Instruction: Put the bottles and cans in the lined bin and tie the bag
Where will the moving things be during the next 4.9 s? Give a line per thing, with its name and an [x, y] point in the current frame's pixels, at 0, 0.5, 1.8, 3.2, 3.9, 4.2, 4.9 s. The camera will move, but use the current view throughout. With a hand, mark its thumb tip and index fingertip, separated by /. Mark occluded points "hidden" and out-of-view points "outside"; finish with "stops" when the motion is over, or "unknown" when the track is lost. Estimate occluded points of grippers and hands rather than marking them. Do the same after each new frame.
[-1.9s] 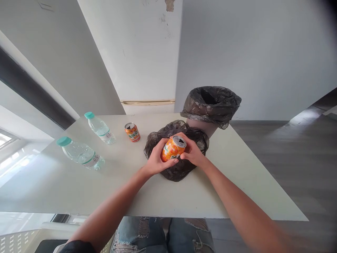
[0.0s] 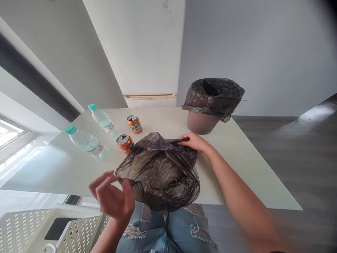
loose black plastic bag: [161, 172] [166, 166] [162, 169] [175, 149] [179, 151] stops
left hand: [129, 179]/[119, 178] [181, 157]/[179, 146] [162, 186]/[163, 169] [160, 153]/[160, 142] [156, 152]/[160, 149] [157, 154]/[144, 158] [151, 150]/[140, 157]
right hand: [178, 143]/[180, 144] [181, 137]/[181, 134] [183, 136]/[187, 140] [209, 150]/[203, 143] [217, 146]/[214, 142] [232, 146]/[227, 146] [218, 153]/[224, 157]

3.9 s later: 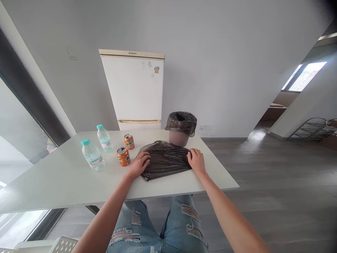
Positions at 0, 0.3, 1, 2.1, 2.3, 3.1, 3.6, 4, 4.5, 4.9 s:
loose black plastic bag: [165, 160] [166, 160] [166, 160] [173, 168] [164, 171] [170, 169] [165, 167] [171, 163] stops
left hand: [149, 159]/[151, 158] [150, 159]/[139, 165] [146, 156]/[136, 164] [144, 161]/[135, 166] [145, 161]/[136, 165] [147, 164]/[152, 170] [151, 166]/[152, 161] [149, 161]/[150, 159] [166, 165]/[168, 158] [165, 164]/[171, 156]
right hand: [190, 153]/[189, 151] [198, 152]/[197, 153] [192, 159]/[196, 162] [157, 172]/[159, 158] [166, 169]/[164, 161] [180, 160]/[179, 161] [172, 170]/[170, 162] [170, 171]/[172, 162] [175, 167]/[175, 159] [178, 165]/[177, 154]

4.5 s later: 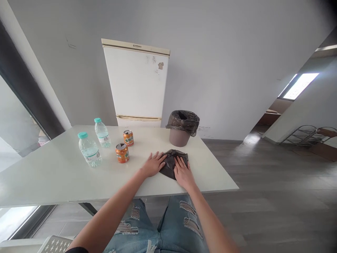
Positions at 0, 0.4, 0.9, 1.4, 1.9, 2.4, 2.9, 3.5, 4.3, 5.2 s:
left hand: [166, 163]/[168, 156] [166, 162]/[172, 154] [170, 168]/[173, 160] [171, 178]/[172, 168] [164, 165]/[168, 162] [161, 154]/[161, 157] [157, 152]/[156, 154] [165, 163]/[171, 157] [165, 163]/[167, 155] [164, 163]/[166, 156]
right hand: [175, 165]/[175, 158] [179, 163]/[178, 152] [176, 164]/[177, 157] [181, 163]/[179, 155] [186, 165]/[182, 160] [181, 170]/[176, 155] [171, 176]/[173, 156] [182, 166]/[181, 154] [169, 165]/[169, 157] [169, 165]/[168, 158]

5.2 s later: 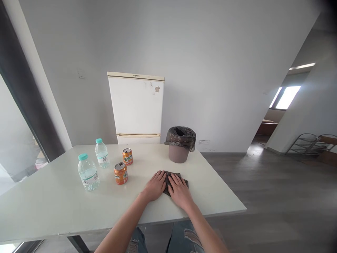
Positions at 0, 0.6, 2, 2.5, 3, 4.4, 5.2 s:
left hand: [165, 183]/[167, 174] [158, 179]/[161, 173] unknown
right hand: [169, 185]/[169, 177] [173, 188]/[167, 187] [173, 185]/[170, 177] [176, 181]/[174, 174] [180, 186]/[172, 184] [170, 186]/[169, 185] [171, 187]/[169, 177]

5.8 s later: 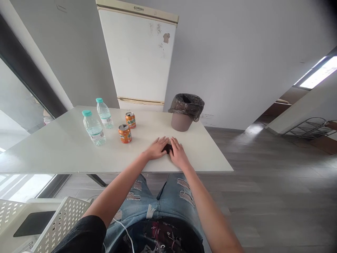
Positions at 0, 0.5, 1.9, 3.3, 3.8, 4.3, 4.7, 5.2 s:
loose black plastic bag: [168, 148] [173, 142] [211, 153] stops
small bin with black liner: [185, 112] [185, 112] [182, 114] [167, 126] stops
clear bottle with teal cap: [94, 129] [94, 129] [94, 129] [100, 98] [178, 108] hidden hidden hidden
clear bottle with teal cap: [105, 114] [105, 114] [105, 114] [105, 114] [105, 114] [105, 114] [105, 114] [105, 100]
left hand: [166, 151]/[171, 141] [158, 145]/[163, 142] [160, 144]/[162, 146] [112, 96]/[87, 83] [185, 110]/[181, 101] [175, 118]/[172, 117] [118, 87]/[107, 80] [104, 87]/[101, 88]
right hand: [170, 150]/[169, 141] [177, 149]/[174, 145] [183, 106]/[184, 101] [182, 141]/[181, 142] stops

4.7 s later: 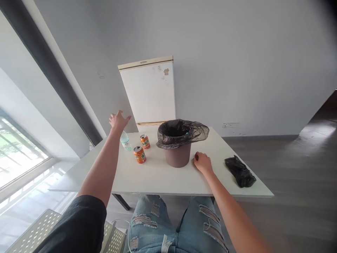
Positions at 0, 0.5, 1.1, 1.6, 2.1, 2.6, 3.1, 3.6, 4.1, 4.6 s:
orange soda can: [145, 142] [145, 142] [145, 142] [145, 142] [145, 142] [145, 142] [145, 142] [161, 113] [177, 132] [177, 132]
orange soda can: [140, 155] [140, 155] [140, 155] [140, 155] [141, 154] [169, 131] [169, 132] [169, 132] hidden hidden
clear bottle with teal cap: [125, 139] [123, 129] [173, 124] [173, 130] stops
left hand: [132, 118]/[124, 114] [122, 120]/[121, 120] [178, 115]/[179, 115] [163, 111]/[164, 112] [146, 149]/[144, 144] [172, 124]/[173, 124] [150, 138]/[146, 133] [159, 109]/[155, 105] [168, 121]/[165, 117] [158, 136]/[158, 142]
right hand: [196, 158]/[196, 159] [196, 157]/[196, 159] [196, 157]/[196, 158] [196, 158]/[196, 159] [196, 158]/[196, 159] [196, 158]/[196, 159] [196, 158]/[196, 159] [196, 158]/[196, 159] [196, 158]/[195, 159] [206, 143]/[201, 148]

